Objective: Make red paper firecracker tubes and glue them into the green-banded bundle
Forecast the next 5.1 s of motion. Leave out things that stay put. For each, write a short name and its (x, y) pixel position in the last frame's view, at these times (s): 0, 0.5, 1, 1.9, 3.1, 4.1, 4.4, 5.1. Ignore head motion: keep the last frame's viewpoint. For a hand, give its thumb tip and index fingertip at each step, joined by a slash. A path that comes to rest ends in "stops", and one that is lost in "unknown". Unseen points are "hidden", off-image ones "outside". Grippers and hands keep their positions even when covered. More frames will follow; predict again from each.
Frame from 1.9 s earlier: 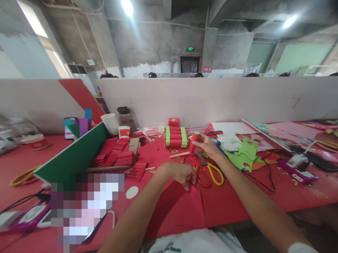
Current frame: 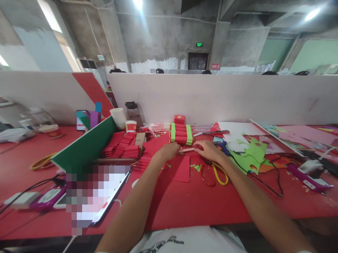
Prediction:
red paper sheet: (180, 169) (180, 169) (180, 169) (184, 183) hidden (188, 167) stops
pink pen: (187, 150) (190, 146) (192, 144) (198, 143) (202, 162) (190, 155) (188, 160) (189, 144)
left hand: (176, 153)/(178, 154) (185, 147)/(183, 149) (187, 147)/(185, 148) (186, 168)/(182, 168) unknown
right hand: (195, 150)/(193, 147) (193, 147)/(189, 147) (194, 146)/(190, 144) (201, 134)/(200, 139) (195, 175)/(190, 175) (183, 157)/(179, 154) (185, 172)/(182, 161) (188, 144)/(183, 144)

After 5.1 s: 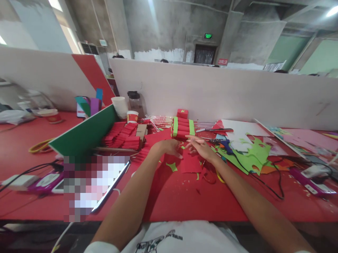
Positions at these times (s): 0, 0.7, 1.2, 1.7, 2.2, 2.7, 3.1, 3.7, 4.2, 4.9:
pink pen: (195, 139) (193, 145) (194, 145) (193, 146) (192, 148) (191, 148) (192, 147) (195, 146) (195, 146) (192, 147)
right hand: (190, 139)/(185, 138) (186, 148)/(188, 150) (187, 149)/(188, 151) (187, 150)/(188, 152) (186, 151)/(186, 155) (186, 152)/(186, 155) (188, 151)/(187, 155) (190, 149)/(191, 152) (190, 150)/(190, 153) (185, 150)/(185, 154)

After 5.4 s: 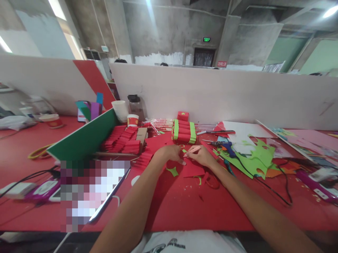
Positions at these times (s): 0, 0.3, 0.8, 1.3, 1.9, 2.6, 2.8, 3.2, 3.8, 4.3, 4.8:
pink pen: (194, 150) (195, 149) (194, 150) (193, 150) (196, 150) (195, 149) (195, 149) (197, 150) (201, 143) (202, 140) (198, 141)
left hand: (185, 166)/(179, 158) (185, 166)/(179, 158) (185, 166)/(182, 155) (185, 166)/(183, 156) (185, 166)/(182, 156) (185, 166)/(182, 156) (185, 166)/(182, 156) (185, 166)/(182, 156) (181, 157)/(180, 151) (171, 155)/(172, 153) (181, 146)/(184, 146)
right hand: (187, 154)/(187, 158) (188, 154)/(188, 158) (187, 154)/(186, 158) (187, 154)/(186, 157) (191, 155)/(191, 158) (189, 153)/(190, 155) (189, 154)/(190, 156) (191, 155)/(191, 158) (194, 144)/(194, 147) (199, 137)/(197, 142) (201, 137)/(200, 139)

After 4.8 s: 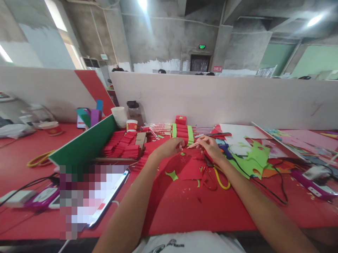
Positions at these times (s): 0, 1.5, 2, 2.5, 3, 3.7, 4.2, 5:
red paper tube with green cap: (206, 157) (206, 157) (206, 157) (206, 157) (205, 149) (196, 150) (186, 151) (189, 154)
pink pen: (195, 144) (190, 145) (190, 146) hidden hidden hidden hidden (187, 146)
left hand: (179, 149)/(182, 149) (190, 146)/(188, 148) (187, 144)/(185, 149) (179, 150)/(171, 150) (184, 159)/(184, 156) (182, 154)/(178, 151) (171, 158)/(173, 157) (186, 148)/(184, 150)
right hand: (198, 140)/(197, 142) (193, 146)/(194, 146) (192, 145)/(192, 146) (208, 140)/(209, 140) (207, 154)/(205, 148) (200, 155)/(201, 151) (192, 154)/(193, 152) (189, 147)/(190, 150)

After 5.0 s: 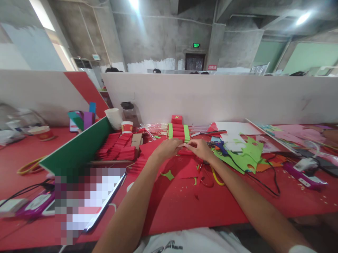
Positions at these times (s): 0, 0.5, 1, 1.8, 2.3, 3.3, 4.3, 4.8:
pink pen: (183, 145) (185, 145) (185, 146) (184, 146) (182, 143) (168, 162) stops
left hand: (182, 147)/(180, 149) (187, 146)/(184, 149) (184, 147)/(182, 149) (186, 147)/(183, 149) (183, 143)/(180, 147) (177, 151)/(175, 150) unknown
right hand: (185, 146)/(186, 149) (188, 146)/(187, 149) (187, 146)/(187, 149) (190, 148)/(190, 150) (191, 148)/(193, 150) (188, 154)/(186, 154) stops

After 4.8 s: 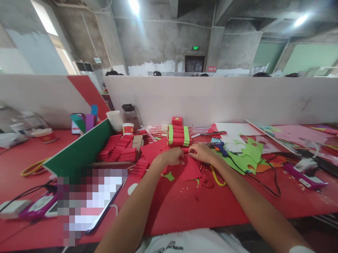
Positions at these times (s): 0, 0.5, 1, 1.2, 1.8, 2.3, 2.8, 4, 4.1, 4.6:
red paper sheet: (188, 169) (188, 169) (189, 169) (189, 168) (185, 137) (175, 120) (169, 116) (184, 125) stops
yellow-handled scissors: (217, 177) (217, 177) (217, 177) (215, 173) (208, 159) (199, 133) (192, 141) (188, 145) stops
left hand: (182, 164)/(183, 161) (182, 164)/(183, 160) (182, 165)/(183, 159) (181, 162)/(182, 160) (176, 138)/(176, 138) (175, 130)/(172, 131) (168, 126)/(167, 130) (179, 131)/(179, 135) stops
right hand: (190, 155)/(190, 155) (190, 152)/(191, 153) (204, 170)/(206, 163) (205, 176)/(210, 171) (205, 160)/(205, 155) (200, 137)/(199, 128) (197, 144)/(190, 141) (188, 148)/(185, 144) stops

